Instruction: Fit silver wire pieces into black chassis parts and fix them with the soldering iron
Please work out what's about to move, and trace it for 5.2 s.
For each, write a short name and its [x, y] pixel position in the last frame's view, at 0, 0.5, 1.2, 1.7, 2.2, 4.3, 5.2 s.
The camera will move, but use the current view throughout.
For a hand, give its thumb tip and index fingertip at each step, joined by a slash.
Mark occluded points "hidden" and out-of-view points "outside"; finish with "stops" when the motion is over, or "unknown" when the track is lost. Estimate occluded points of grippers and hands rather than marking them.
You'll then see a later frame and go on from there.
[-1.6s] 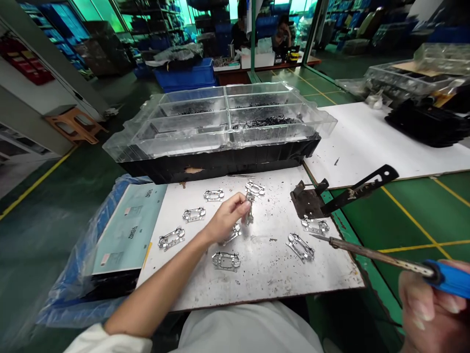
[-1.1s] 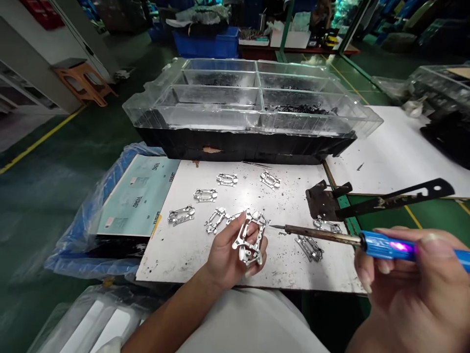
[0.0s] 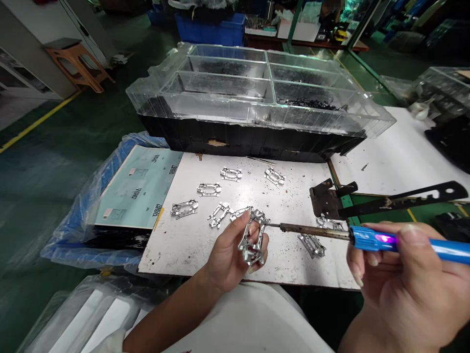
blue soldering iron: [362, 237] [362, 239] [361, 238] [348, 247] [338, 245] hidden hidden
silver toy car chassis: [253, 236] [251, 237] [248, 239] [239, 228] [236, 228] [305, 212] [305, 212]
silver toy car chassis: [274, 176] [274, 176] [274, 176] [274, 176] [274, 176] [276, 178] [254, 221]
left hand: [250, 211]/[249, 242] [250, 211]/[248, 243] [247, 213]/[246, 241] [236, 203]/[236, 229] [232, 202]/[232, 230] [273, 183]/[276, 180] [247, 197]/[251, 225]
right hand: [401, 231]/[380, 229] [410, 232]/[380, 230] [403, 230]/[377, 227] [395, 239]/[366, 235] [375, 234]/[350, 234] unknown

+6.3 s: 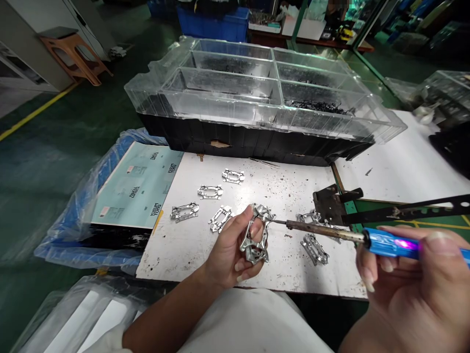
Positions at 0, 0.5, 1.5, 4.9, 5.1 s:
blue soldering iron: [369, 240] [369, 239] [365, 251] hidden [394, 255]
silver toy car chassis: [256, 233] [255, 234] [247, 224] [292, 190] [292, 190]
silver toy car chassis: [233, 176] [233, 176] [233, 176] [270, 234] [262, 235]
left hand: [249, 207]/[253, 239] [249, 207]/[252, 240] [242, 199]/[241, 229] [261, 213]/[267, 239] [253, 214]/[259, 242]
right hand: [424, 234]/[402, 238] [431, 239]/[403, 239] [419, 250]/[389, 246] unknown

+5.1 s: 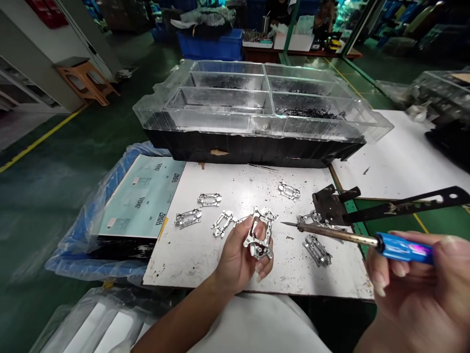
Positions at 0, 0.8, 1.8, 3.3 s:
blue soldering iron: [380, 244] [363, 239] [366, 243] [352, 253]
silver toy car chassis: [260, 233] [254, 235] [253, 236] [245, 225]
left hand: [250, 214]/[257, 240] [246, 217]/[251, 243] [246, 218]/[252, 245] [239, 209]/[243, 233]
right hand: [435, 241]/[410, 243] [407, 234]/[386, 237] [415, 240]/[390, 239] [388, 243]/[369, 241]

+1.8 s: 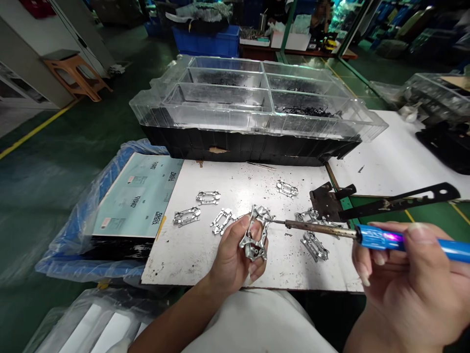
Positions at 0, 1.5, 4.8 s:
blue soldering iron: [366, 236] [352, 246] [352, 224]
silver toy car chassis: [256, 232] [247, 221] [263, 179]
left hand: [248, 215]/[253, 242] [240, 206]/[245, 230] [247, 225]/[249, 242]
right hand: [413, 233]/[388, 232] [387, 236]/[369, 235] [391, 215]/[375, 220]

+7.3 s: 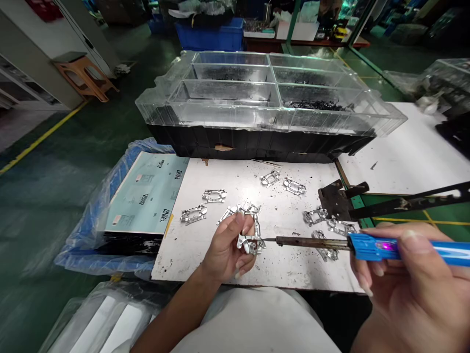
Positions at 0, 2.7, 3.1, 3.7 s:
blue soldering iron: [360, 246] hidden [371, 235] [364, 236]
silver toy car chassis: [250, 230] [273, 190] stops
silver toy car chassis: [214, 196] [243, 215] [252, 241] [252, 244]
left hand: [240, 212]/[242, 236] [239, 200]/[242, 218] [242, 218]/[247, 246] [241, 219]/[249, 248]

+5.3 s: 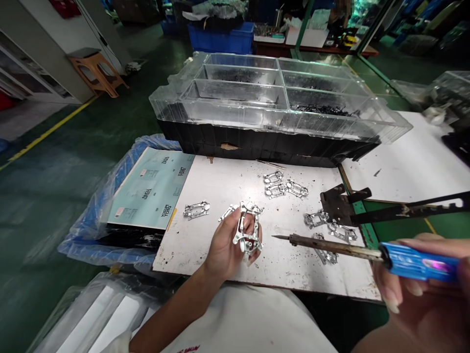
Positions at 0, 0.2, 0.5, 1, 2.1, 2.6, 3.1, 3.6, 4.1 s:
blue soldering iron: hidden [366, 257] [360, 252] [360, 253] hidden hidden [383, 240] [373, 239] [372, 238]
silver toy car chassis: [248, 228] [248, 227] [248, 226] [250, 225] [279, 196] stops
silver toy car chassis: [250, 244] [250, 244] [250, 244] [250, 244] [250, 244] [254, 240] [261, 235] [261, 239] [260, 239]
left hand: [240, 206]/[245, 233] [239, 205]/[244, 230] [240, 204]/[243, 231] [242, 205]/[244, 231] [248, 212]/[249, 210] [255, 248]/[251, 249] [251, 215]/[252, 241] stops

